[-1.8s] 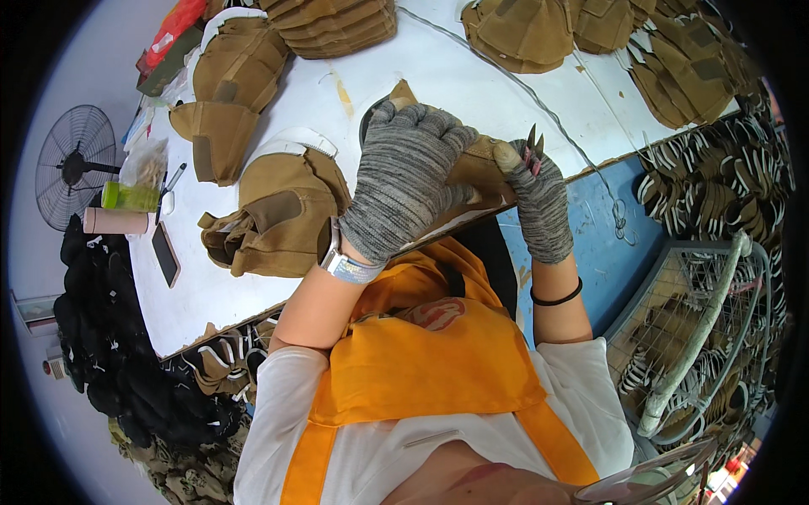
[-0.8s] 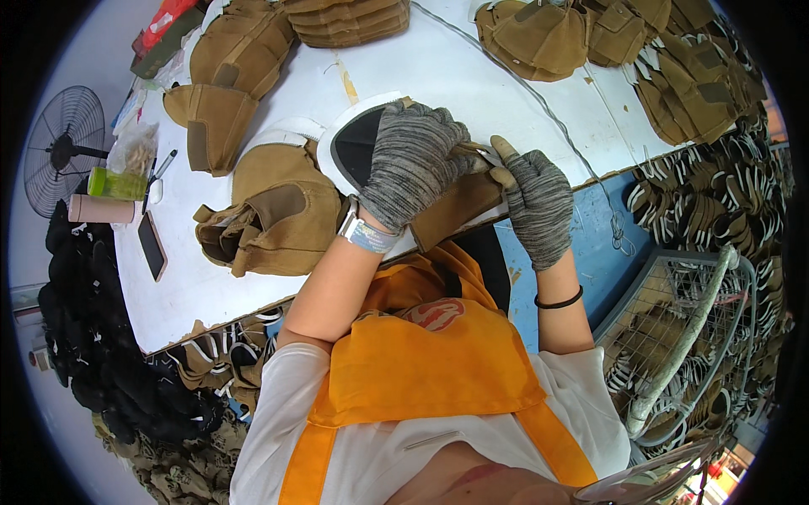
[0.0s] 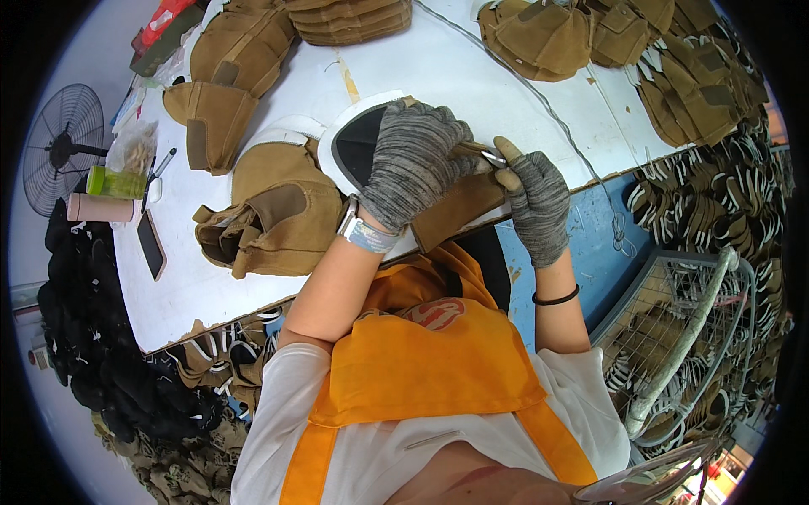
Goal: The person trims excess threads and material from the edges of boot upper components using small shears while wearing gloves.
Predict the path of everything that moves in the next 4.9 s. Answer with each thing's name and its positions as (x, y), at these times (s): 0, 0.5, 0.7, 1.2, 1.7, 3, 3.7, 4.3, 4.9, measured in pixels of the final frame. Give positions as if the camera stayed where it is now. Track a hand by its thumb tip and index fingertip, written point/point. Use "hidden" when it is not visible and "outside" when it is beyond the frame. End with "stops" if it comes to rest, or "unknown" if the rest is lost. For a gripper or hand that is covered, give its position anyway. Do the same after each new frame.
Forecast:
small pink-handled shears: (490, 155) (493, 155) (491, 157) (567, 146) (539, 149) (582, 107) (563, 103) (607, 152) (593, 227)
brown boot upper with white toe edge: (436, 183) (437, 183) (437, 184) (462, 144) (473, 126) (461, 136) (474, 136) (429, 153) (444, 179)
left hand: (473, 159)/(457, 139) (473, 159)/(455, 138) (472, 159)/(456, 139) (465, 146)/(452, 115) (436, 161)/(412, 133) (482, 238)/(468, 242) (436, 192)/(444, 193) (356, 151)/(389, 125) (331, 157)/(365, 119)
right hand: (501, 171)/(500, 140) (503, 165)/(505, 133) (504, 169)/(502, 138) (554, 152)/(544, 157) (500, 150)/(507, 125) (541, 99)/(524, 93) (524, 101)/(509, 88) (570, 142)/(529, 144) (546, 235)/(543, 173)

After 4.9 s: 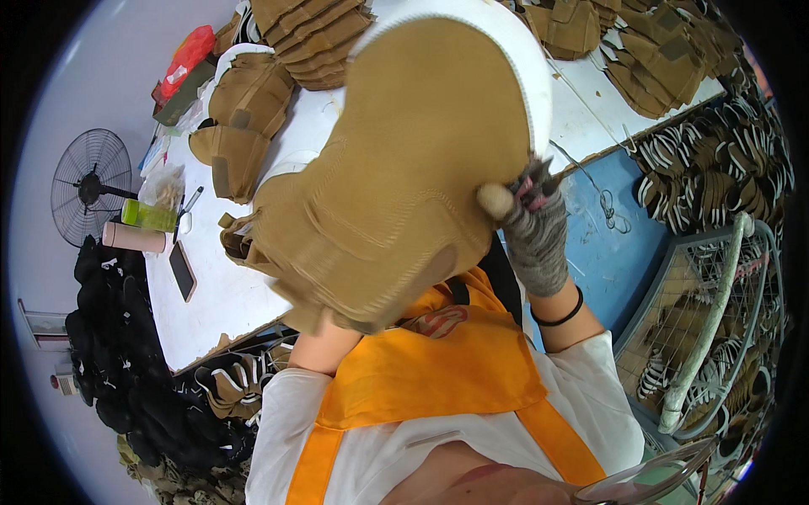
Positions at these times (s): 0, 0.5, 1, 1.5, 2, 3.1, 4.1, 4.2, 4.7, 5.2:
small pink-handled shears: (540, 184) (392, 151) (281, 217) (268, 202) (294, 163) (344, 127) (231, 119) (236, 107) (342, 88) (537, 105)
brown boot upper with white toe edge: (404, 170) (259, 204) (227, 231) (224, 232) (249, 219) (269, 214) (280, 211) (282, 211) stops
brown boot upper with white toe edge: (231, 158) (231, 158) (231, 158) (231, 158) (231, 158) (231, 158) (232, 155) (229, 145) (297, 82) (415, 103)
left hand: (320, 167)/(347, 138) (194, 283)/(202, 244) (246, 269)/(252, 243) (203, 261)/(206, 237) (233, 260)/(219, 242) (212, 235)/(208, 210) (264, 227)/(254, 207) (263, 227)/(255, 207) (251, 261)/(231, 236) (364, 152)/(398, 130)
right hand: (487, 194)/(489, 151) (330, 181)/(337, 118) (261, 266)/(247, 192) (247, 243)/(240, 179) (263, 184)/(282, 176) (320, 150)/(328, 143) (222, 136)/(235, 120) (228, 122)/(237, 114) (355, 87)/(339, 77) (521, 108)/(492, 98)

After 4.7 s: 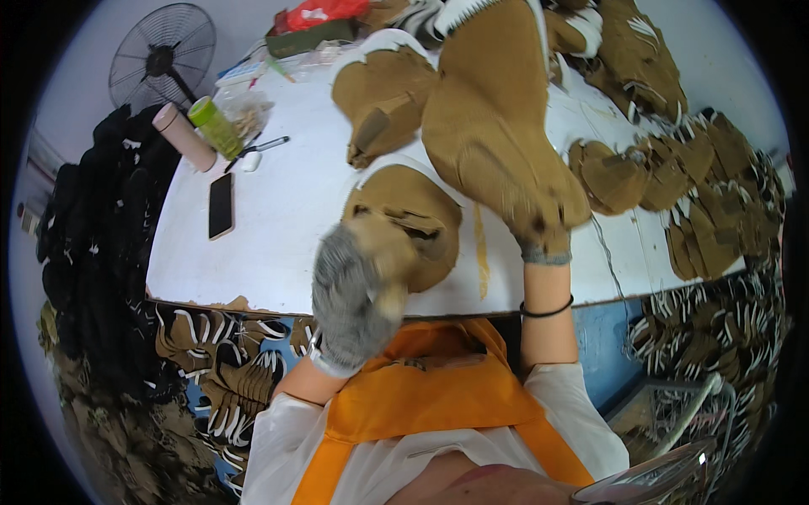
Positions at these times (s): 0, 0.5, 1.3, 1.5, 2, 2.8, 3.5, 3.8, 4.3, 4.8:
small pink-handled shears: (512, 153) (635, 254) (619, 259) (632, 280) (598, 325) (634, 288) (602, 305) (623, 289) (625, 280) (644, 297)
brown boot upper with white toe edge: (496, 126) (597, 221) (580, 228) (577, 235) (595, 243) (597, 245) (583, 245) (598, 253) (594, 259) (604, 255)
left hand: (410, 273)/(415, 241) (534, 233)/(548, 223) (552, 246)/(548, 215) (545, 236)/(541, 213) (553, 233)/(542, 200) (551, 219)/(544, 198) (525, 210)/(540, 219) (541, 220)/(561, 225) (536, 220)/(555, 228) (578, 256)/(577, 241)
right hand: (537, 167)/(522, 146) (626, 253)/(608, 232) (611, 255)/(599, 241) (621, 259)/(622, 251) (571, 316)/(585, 292) (618, 280)/(609, 268) (581, 305)/(577, 286) (615, 289)/(593, 282) (629, 271)/(613, 266) (639, 280)/(639, 266)

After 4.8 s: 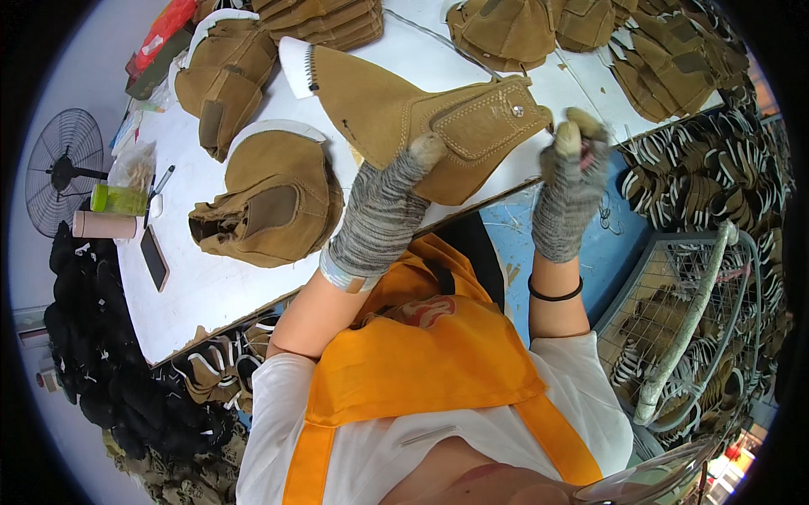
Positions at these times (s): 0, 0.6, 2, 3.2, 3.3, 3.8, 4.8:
small pink-handled shears: (587, 154) (573, 151) (546, 148) (574, 241) (574, 259) (527, 281) hidden
brown boot upper with white toe edge: (423, 126) (420, 116) (441, 135) hidden hidden (402, 169) (431, 133)
left hand: (429, 138)/(444, 117) (460, 157)/(450, 128) (352, 120)/(421, 105) unknown
right hand: (566, 132)/(563, 114) (561, 136)/(570, 120) (546, 160)/(505, 143) (535, 232)/(548, 163) (512, 246)/(549, 196) (512, 250)/(508, 228) (544, 233)/(509, 235)

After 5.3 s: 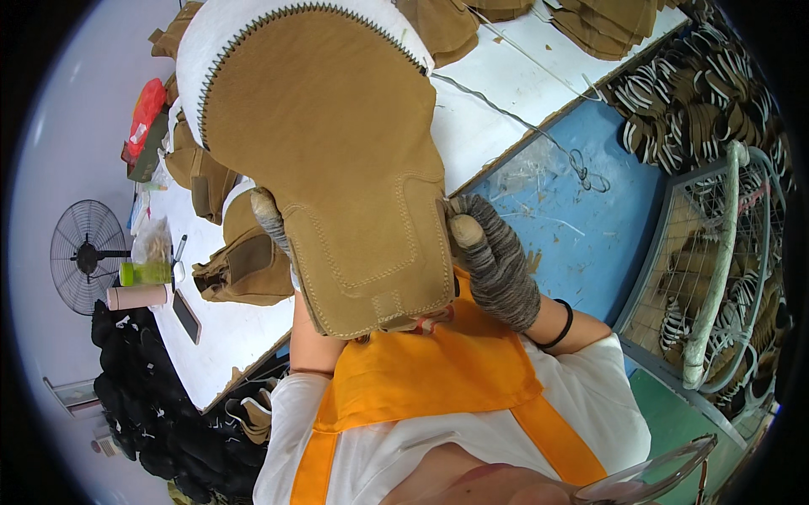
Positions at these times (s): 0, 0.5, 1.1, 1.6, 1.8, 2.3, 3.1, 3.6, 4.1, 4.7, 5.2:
small pink-handled shears: hidden hidden hidden hidden (228, 192) (271, 201) (274, 204) (323, 164) (311, 193) stops
brown boot upper with white toe edge: (341, 170) (342, 172) (329, 173) (334, 157) (206, 228) (260, 233) (259, 242) (244, 255) (261, 239) (257, 238) (235, 252)
left hand: (264, 184)/(303, 141) (264, 186)/(301, 147) (270, 189)/(308, 153) (245, 223)/(263, 192) (186, 270)/(171, 252) (240, 274)/(228, 259) (223, 272)/(206, 256) (193, 328)/(197, 297) (227, 272)/(207, 269) (213, 294)/(198, 277) (164, 305)/(163, 288)
right hand: (460, 222)/(439, 219) (455, 218)/(436, 218) (480, 210)/(471, 203) (401, 145)/(390, 142) (230, 212)/(251, 214) (264, 221)/(276, 224) (256, 217)/(257, 200) (302, 180)/(311, 186) (291, 213)/(300, 209) (297, 211)/(311, 214) (293, 212)/(310, 217)

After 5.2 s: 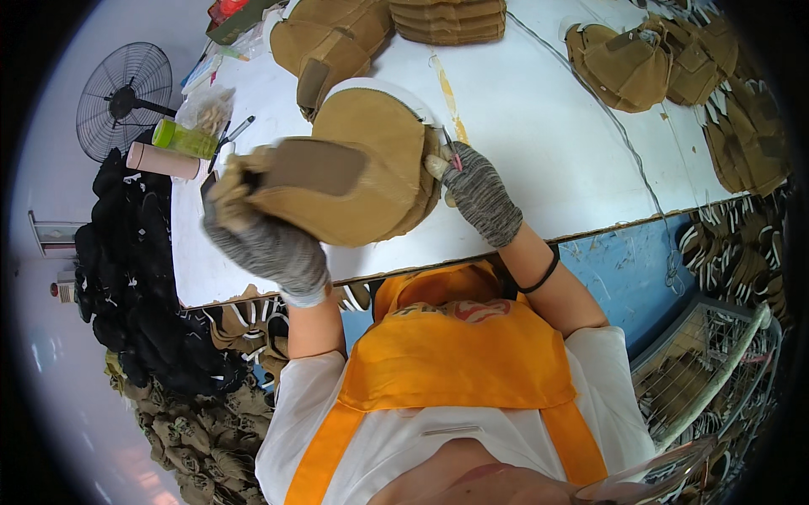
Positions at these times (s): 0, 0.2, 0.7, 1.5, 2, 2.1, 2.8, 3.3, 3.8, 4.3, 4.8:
small pink-handled shears: (453, 150) (456, 148) (458, 150) (473, 136) (482, 137) (484, 138) hidden hidden (614, 154) (619, 132) (595, 130)
brown boot upper with white toe edge: (341, 170) (280, 162) (349, 161) (377, 155) (376, 151) (376, 151) (356, 155) (279, 196) stops
brown boot upper with white toe edge: (329, 44) (329, 44) (329, 44) (329, 44) (329, 44) (328, 30) (303, 65) (182, 93) (495, 91) (529, 95) (520, 107)
nested stack of brown boot uppers: (415, 189) (415, 189) (415, 189) (415, 189) (415, 189) (415, 189) (359, 169) (301, 209) stops
left hand: (224, 203)/(229, 177) (187, 190)/(193, 178) (286, 194)/(282, 174) (330, 192)/(321, 144) (273, 106)/(273, 91) (311, 97)/(299, 95) (263, 103)/(260, 112) (129, 132)/(140, 127) (438, 200)/(425, 185) (404, 134)/(462, 124) (475, 170)/(511, 130)
right hand: (428, 159)/(435, 172) (428, 156)/(436, 169) (430, 158)/(436, 169) (450, 138)/(447, 138) (471, 138)/(459, 139) (467, 140)/(458, 142) (420, 136)/(425, 125) (393, 132)/(391, 116) (583, 152)/(573, 144) (608, 130)/(584, 116) (588, 143)/(559, 118)

